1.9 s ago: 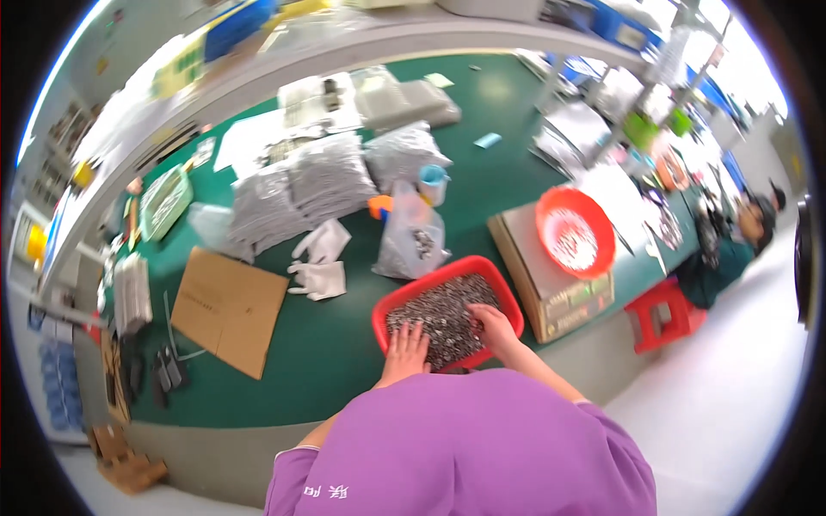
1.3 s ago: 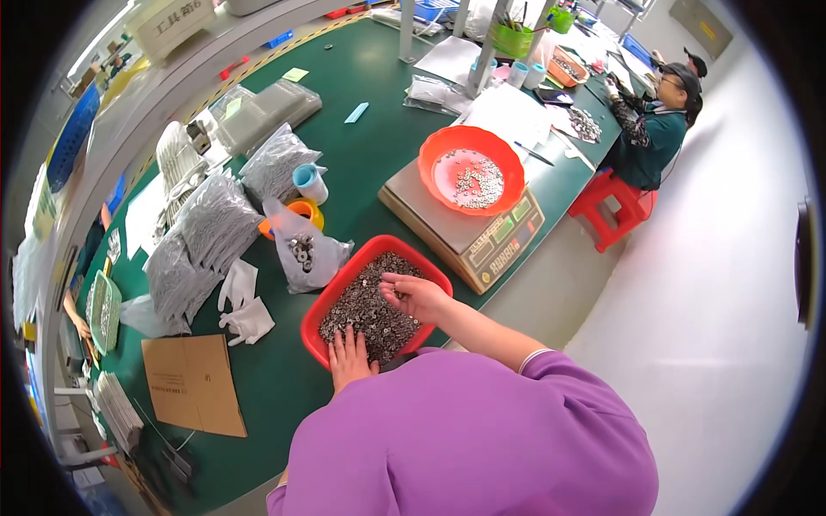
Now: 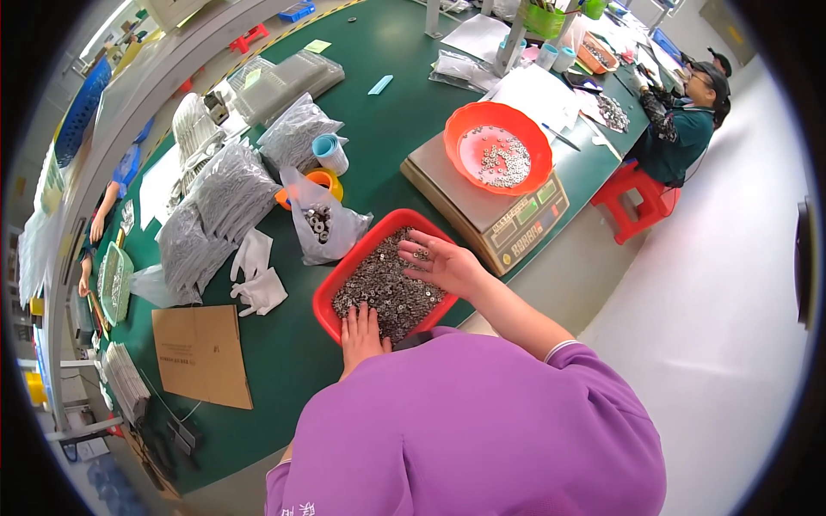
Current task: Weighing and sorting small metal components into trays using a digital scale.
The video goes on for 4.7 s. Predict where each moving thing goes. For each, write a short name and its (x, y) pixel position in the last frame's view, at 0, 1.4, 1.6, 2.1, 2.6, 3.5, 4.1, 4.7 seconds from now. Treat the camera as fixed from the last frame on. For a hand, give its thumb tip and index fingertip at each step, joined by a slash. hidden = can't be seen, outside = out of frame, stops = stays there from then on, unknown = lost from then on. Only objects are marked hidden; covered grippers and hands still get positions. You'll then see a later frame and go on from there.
small handful of metal washers: (422, 255) (440, 233) (435, 237) (430, 241) (429, 244) (426, 241) (426, 241) hidden
right hand: (429, 240)/(410, 234) (459, 211)/(430, 207) (451, 215)/(423, 211) (442, 220)/(419, 218) (439, 226)/(417, 223) (434, 236)/(418, 218) (429, 236)/(417, 220) (430, 242)/(421, 222)

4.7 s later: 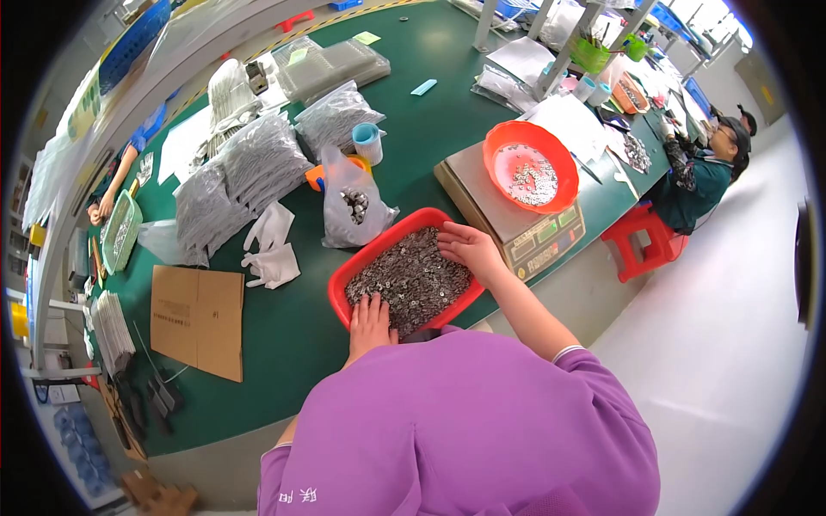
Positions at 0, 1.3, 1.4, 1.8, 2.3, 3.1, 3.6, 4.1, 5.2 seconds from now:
red rectangular plastic basket: (407, 275) (407, 275) (407, 275) (407, 275) (407, 275) (407, 275) (407, 275) (407, 275) (392, 329)
small handful of metal washers: hidden hidden hidden (426, 261) (438, 248) (441, 241) (523, 171) hidden hidden
right hand: (451, 244)/(443, 225) (414, 302)/(409, 300) (412, 300)/(407, 297) (429, 260)/(419, 255) (451, 241)/(433, 235) (457, 227)/(431, 224) (523, 171)/(520, 156) (476, 289)/(489, 279) (444, 335)/(433, 324)

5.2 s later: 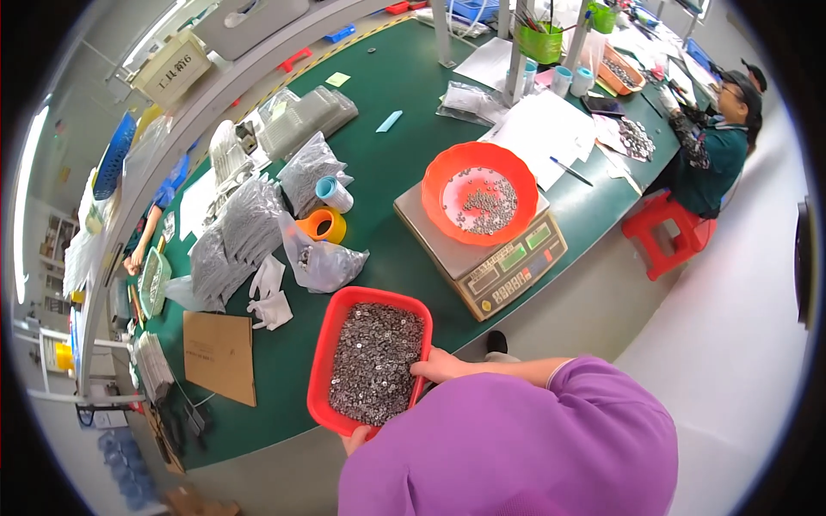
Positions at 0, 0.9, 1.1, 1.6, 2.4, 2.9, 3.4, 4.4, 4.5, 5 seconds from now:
red rectangular plastic basket: (370, 361) (403, 234) (401, 222) (405, 210) (406, 203) (403, 195) (404, 189) (384, 189) (407, 179) (400, 173)
left hand: (364, 425)/(344, 408) (382, 309)/(322, 267) (379, 282)/(315, 245) (385, 254)/(316, 223) (395, 241)/(325, 191) (396, 222)/(325, 173) (398, 214)/(325, 161) unknown
right hand: (412, 369)/(407, 357) (464, 260)/(441, 241) (459, 253)/(437, 241) (455, 249)/(437, 243) (444, 246)/(439, 249) (443, 242)/(436, 246) (441, 239)/(436, 246) (445, 236)/(432, 238) (444, 235)/(432, 237) (436, 231)/(427, 234)

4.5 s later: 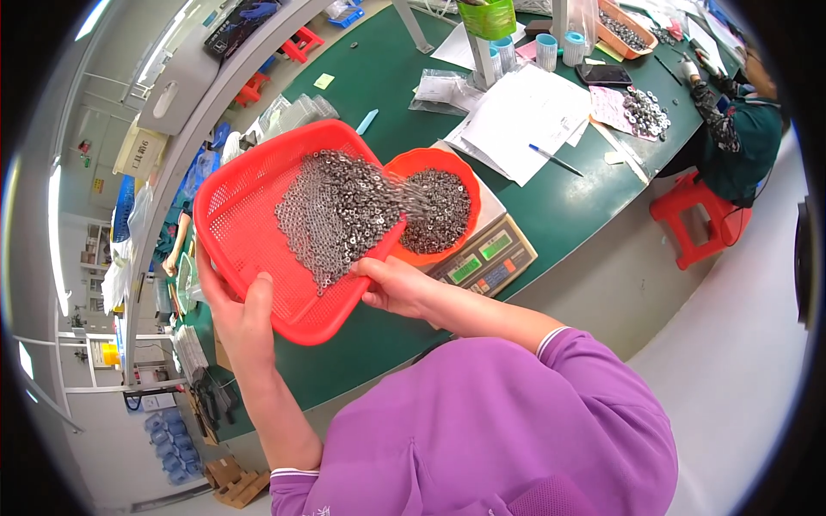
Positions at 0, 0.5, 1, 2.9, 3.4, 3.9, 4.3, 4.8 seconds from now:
red rectangular plastic basket: (298, 230) (295, 224) (293, 219) (288, 209) (292, 236) (313, 305) (319, 337) (341, 365)
right hand: (354, 267)/(348, 267) (349, 262)/(345, 264) (348, 259)/(343, 260) (344, 252)/(336, 254) (344, 265)/(340, 265) (351, 326)/(361, 280) (356, 353)/(356, 297) (431, 218)/(425, 203)

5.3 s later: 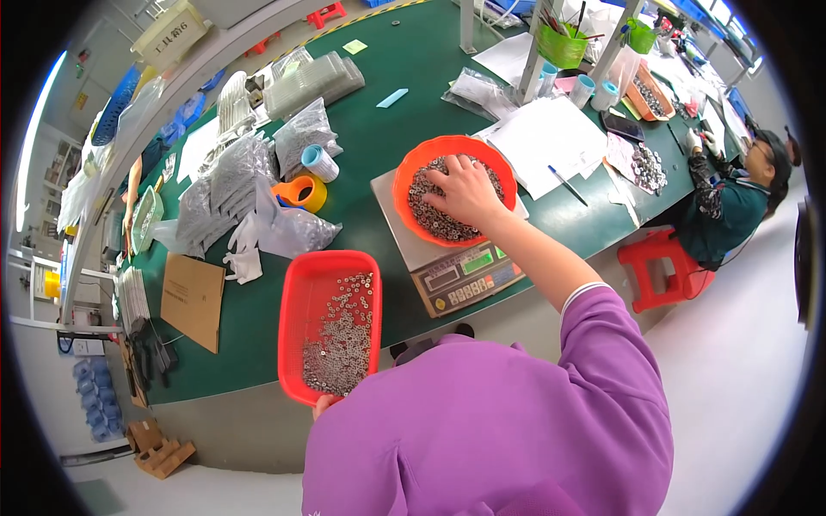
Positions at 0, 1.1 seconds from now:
left hand: (339, 402)/(331, 399) (303, 381)/(301, 375)
right hand: (430, 198)/(432, 174) (324, 337)/(320, 325)

